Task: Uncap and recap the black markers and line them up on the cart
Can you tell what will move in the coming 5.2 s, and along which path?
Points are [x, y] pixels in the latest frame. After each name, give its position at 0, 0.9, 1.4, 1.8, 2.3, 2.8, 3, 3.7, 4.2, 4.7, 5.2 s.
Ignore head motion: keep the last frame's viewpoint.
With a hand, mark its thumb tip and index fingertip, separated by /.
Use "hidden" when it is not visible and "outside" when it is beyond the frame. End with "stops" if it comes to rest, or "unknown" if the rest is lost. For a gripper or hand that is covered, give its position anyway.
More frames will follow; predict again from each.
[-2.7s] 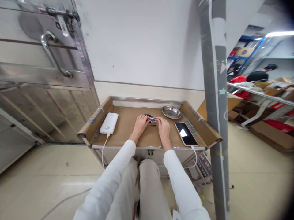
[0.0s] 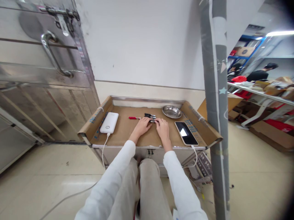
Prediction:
black marker: [152, 122] [139, 119] [136, 119] stops
black marker: [151, 119] [151, 119] [151, 119] [151, 119] [151, 120] [151, 121] [151, 121] [152, 121] [143, 119] [136, 121] [134, 122]
left hand: [151, 125]/[153, 121] [140, 119]/[139, 119] [138, 119]/[138, 119] [142, 120]/[143, 119] [147, 122]/[148, 121] [148, 122]/[148, 122] [150, 123]/[150, 123] [151, 123]/[149, 123] [144, 120]/[143, 119] [135, 122]/[136, 120] [147, 120]/[148, 119]
right hand: [157, 122]/[155, 121] [156, 124]/[151, 117] [158, 124]/[154, 121] [157, 123]/[155, 121] [156, 123]/[155, 122] [154, 122]/[153, 123] [153, 122]/[151, 123] [159, 121]/[157, 121] [152, 124]/[151, 115] [151, 122]/[149, 118] [155, 121]/[154, 119]

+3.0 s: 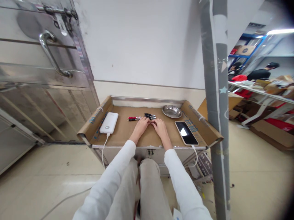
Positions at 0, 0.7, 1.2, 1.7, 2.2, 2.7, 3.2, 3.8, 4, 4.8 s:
black marker: [151, 121] [152, 121] [143, 119] [136, 121] stops
left hand: [150, 123]/[150, 123] [151, 123]/[149, 123] [144, 120]/[143, 119] [135, 122]/[136, 120] [147, 120]/[148, 119] [147, 119]/[148, 120] [149, 120]/[150, 120] [149, 120]/[151, 120] [150, 120]/[152, 120] [152, 123]/[151, 121]
right hand: [153, 122]/[151, 123] [158, 121]/[157, 121] [152, 124]/[151, 114] [151, 122]/[149, 118] [155, 120]/[154, 119] [154, 121]/[154, 120] [154, 120]/[153, 120] [155, 120]/[152, 120] [154, 120]/[151, 121] [158, 119]/[156, 118]

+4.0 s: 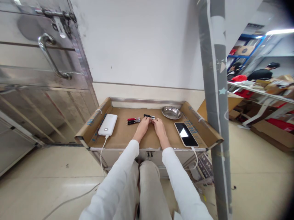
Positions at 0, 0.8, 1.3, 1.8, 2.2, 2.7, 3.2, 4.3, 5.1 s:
black marker: [151, 119] [152, 121] [145, 121] [135, 123] [132, 125] stops
left hand: [149, 122]/[151, 121] [151, 124]/[150, 123] [146, 122]/[146, 121] [135, 125]/[135, 123] [145, 123]/[146, 120] [152, 121]/[153, 121] [147, 120]/[149, 120] [150, 121]/[152, 116] [149, 122]/[150, 121]
right hand: [154, 122]/[151, 122] [158, 120]/[155, 119] [151, 124]/[148, 116] [151, 121]/[148, 117] [154, 120]/[152, 118] stops

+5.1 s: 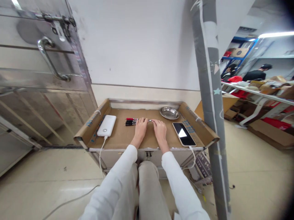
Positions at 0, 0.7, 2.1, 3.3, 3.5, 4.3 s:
black marker: [147, 120] [133, 126] [130, 127] [148, 119] stops
left hand: [147, 123]/[148, 121] [135, 126]/[135, 124] [138, 125]/[139, 123] [147, 120]/[146, 116] [145, 118]/[144, 115] [144, 121]/[146, 120]

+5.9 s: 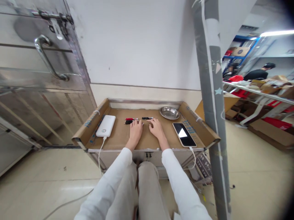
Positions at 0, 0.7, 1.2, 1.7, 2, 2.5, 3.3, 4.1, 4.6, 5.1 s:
black marker: [130, 123] [130, 123] [130, 123] [130, 123] [130, 123] [130, 123] [130, 123] [130, 123] [132, 122] [144, 123]
black marker: [140, 123] [146, 121] [146, 120] [146, 120] [146, 120] [146, 120] [147, 119] stops
left hand: [141, 125]/[141, 123] [145, 120]/[143, 117] [142, 118]/[142, 116] [141, 118]/[141, 115] [141, 118]/[141, 115] [140, 117]/[140, 115] [141, 118]/[142, 117] [146, 122]/[147, 122] [136, 122]/[137, 121] [145, 124]/[144, 124]
right hand: [151, 125]/[147, 122] [150, 124]/[148, 123] [150, 124]/[148, 123] [150, 123]/[149, 123] [150, 123]/[149, 122] [149, 123]/[149, 123] [154, 120]/[154, 120] [150, 122]/[148, 122] [153, 122]/[151, 122] [148, 126]/[145, 123]

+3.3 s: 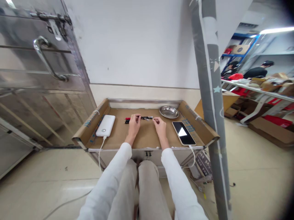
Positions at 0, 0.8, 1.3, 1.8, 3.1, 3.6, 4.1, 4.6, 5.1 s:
black marker: [128, 123] [128, 123] [131, 122] [144, 122] [145, 120] [146, 120] stops
left hand: [140, 117]/[141, 116] [145, 121]/[146, 122] [135, 121]/[137, 120] [144, 124]/[144, 124] [140, 118]/[141, 115] [140, 118]/[141, 116] [144, 121]/[146, 122] [146, 123]/[146, 123] [134, 121]/[135, 120]
right hand: [153, 119]/[153, 120] [150, 121]/[148, 121] [152, 121]/[150, 121] [147, 125]/[145, 122] [149, 123]/[148, 121] [153, 121]/[151, 120] [151, 122]/[150, 121] [150, 123]/[147, 122] [153, 123]/[150, 123]

